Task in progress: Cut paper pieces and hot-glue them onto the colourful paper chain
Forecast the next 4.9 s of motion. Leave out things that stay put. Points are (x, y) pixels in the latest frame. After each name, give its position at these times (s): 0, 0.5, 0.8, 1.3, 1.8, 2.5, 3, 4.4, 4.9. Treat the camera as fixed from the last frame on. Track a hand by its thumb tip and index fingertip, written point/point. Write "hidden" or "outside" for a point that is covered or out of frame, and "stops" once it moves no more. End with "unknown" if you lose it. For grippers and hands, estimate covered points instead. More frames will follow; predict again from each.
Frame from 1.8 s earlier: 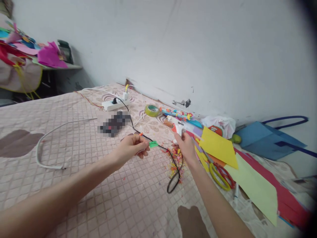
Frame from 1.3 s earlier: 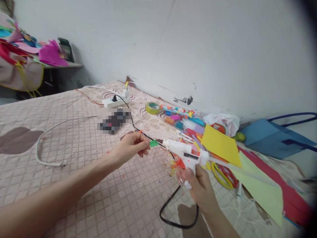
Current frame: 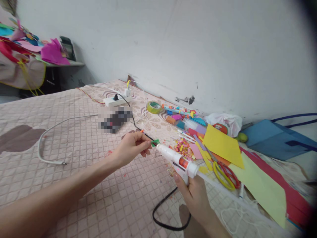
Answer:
white hot glue gun: (178, 163) (181, 131) (165, 122) (164, 123) (167, 125) stops
green paper tassel on white string: (156, 142) (155, 144) (157, 148) (159, 151) (165, 158) (163, 159) (164, 160) (166, 162) (165, 163)
left hand: (153, 143)/(150, 146) (153, 144)/(150, 148) (155, 148)/(152, 152) (156, 149)/(153, 155) (164, 157)/(160, 162) (162, 162)/(160, 165) (164, 165)/(161, 167) (162, 161)/(164, 166) (166, 164)/(165, 163)
right hand: (175, 174)/(173, 169) (177, 141)/(175, 142) (164, 127)/(164, 128) (166, 129)/(166, 126) (170, 163)/(168, 162) (168, 162)/(167, 164) (168, 162)/(167, 165) (169, 165)/(168, 163) (170, 166)/(167, 167)

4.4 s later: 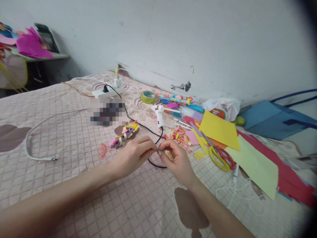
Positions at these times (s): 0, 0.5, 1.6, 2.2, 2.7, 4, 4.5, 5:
white hot glue gun: (159, 113) (159, 113) (159, 113) (159, 113) (159, 113) (159, 113) (161, 108) (170, 144)
green paper tassel on white string: (158, 149) (157, 151) (160, 152) (159, 151) (158, 151) (152, 140) (143, 129) (145, 128)
left hand: (154, 149)/(157, 153) (158, 152)/(157, 150) (157, 153)/(154, 155) (156, 151)/(154, 155) (157, 150)/(153, 155) (150, 140)/(147, 145) (140, 130)/(138, 132) (143, 130)/(141, 132)
right hand: (161, 153)/(160, 151) (162, 153)/(158, 155) (159, 154)/(160, 151) (159, 153)/(159, 150) (159, 153)/(158, 151) (167, 128)/(168, 127) (157, 113)/(159, 120) (164, 155)/(163, 153)

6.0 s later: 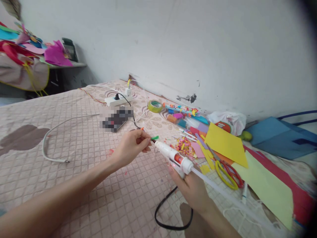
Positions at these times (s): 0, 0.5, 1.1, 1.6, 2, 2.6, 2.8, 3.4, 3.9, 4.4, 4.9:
white hot glue gun: (174, 158) (180, 146) (163, 121) stops
green paper tassel on white string: (155, 138) (154, 138) (160, 153) (161, 154) (162, 155) (164, 156) (164, 156) (162, 157) (162, 157) (166, 159) (191, 170)
left hand: (151, 140)/(150, 142) (151, 140)/(150, 142) (158, 153)/(155, 158) (160, 154)/(156, 159) (160, 155)/(157, 159) (161, 158)/(158, 161) (161, 160)/(159, 162) (161, 161)/(159, 162) (161, 160)/(158, 162) (164, 163)/(159, 161) (189, 173)/(185, 171)
right hand: (170, 166)/(171, 169) (173, 154)/(173, 153) (159, 126)/(161, 125) (169, 140)/(167, 132) (160, 160)/(161, 149) (161, 157)/(162, 151) (162, 158)/(162, 152) (162, 156)/(163, 151) (166, 152)/(163, 151) (171, 153)/(166, 154) (196, 171)/(194, 170)

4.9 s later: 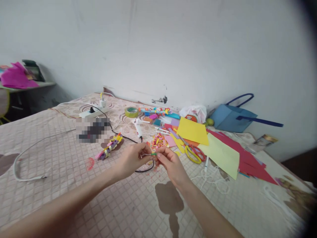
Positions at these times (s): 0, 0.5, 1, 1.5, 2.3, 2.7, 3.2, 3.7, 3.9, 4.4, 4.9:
green paper tassel on white string: (154, 155) (165, 159) (164, 161) (162, 158) stops
left hand: (152, 157)/(150, 157) (163, 159)/(159, 161) (162, 162)/(158, 166) (163, 160)/(158, 164) (161, 159)/(158, 164) (161, 160)/(158, 164) (161, 160)/(158, 164) stops
right hand: (156, 154)/(156, 154) (175, 151)/(167, 156) (173, 155)/(165, 159) (176, 160)/(171, 158) (168, 169)/(164, 161) (166, 172)/(163, 160) (171, 167)/(169, 159) (168, 170)/(165, 161) (170, 169)/(167, 160) (167, 171)/(164, 161) (172, 164)/(170, 158)

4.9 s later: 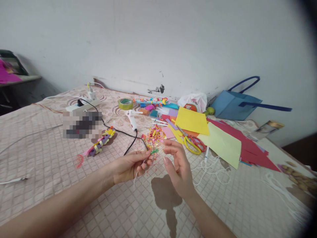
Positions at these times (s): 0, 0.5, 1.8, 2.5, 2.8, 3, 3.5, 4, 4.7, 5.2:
green paper tassel on white string: (155, 151) (154, 153) (154, 153) (156, 153) (155, 152) (156, 155) (157, 157) (155, 154) stops
right hand: (167, 158)/(164, 152) (162, 160)/(160, 156) (161, 164)/(161, 153) (160, 162)/(160, 153) (161, 166)/(160, 160) (160, 165)/(160, 156) (161, 163)/(161, 151) (160, 166)/(160, 158) (159, 164)/(157, 160) (158, 165)/(158, 160)

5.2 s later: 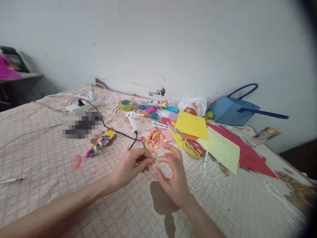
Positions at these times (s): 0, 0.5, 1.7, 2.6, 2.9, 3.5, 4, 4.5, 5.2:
green paper tassel on white string: (155, 159) (155, 158) (155, 162) (156, 164) (157, 164) (167, 159) (114, 165) (127, 163) (128, 161)
left hand: (154, 160)/(151, 164) (153, 160)/(151, 164) (150, 162)/(150, 165) (151, 164)/(151, 166) (149, 165)/(153, 163) (150, 166)/(152, 159) (116, 147)/(118, 146) (122, 147)/(124, 145) (118, 143)/(119, 144)
right hand: (159, 168)/(158, 163) (160, 166)/(161, 160) (158, 169)/(160, 157) (153, 170)/(155, 158) (155, 168)/(154, 161) (162, 160)/(162, 160) (144, 177)/(143, 169) (147, 174)/(145, 169) (147, 172)/(145, 170)

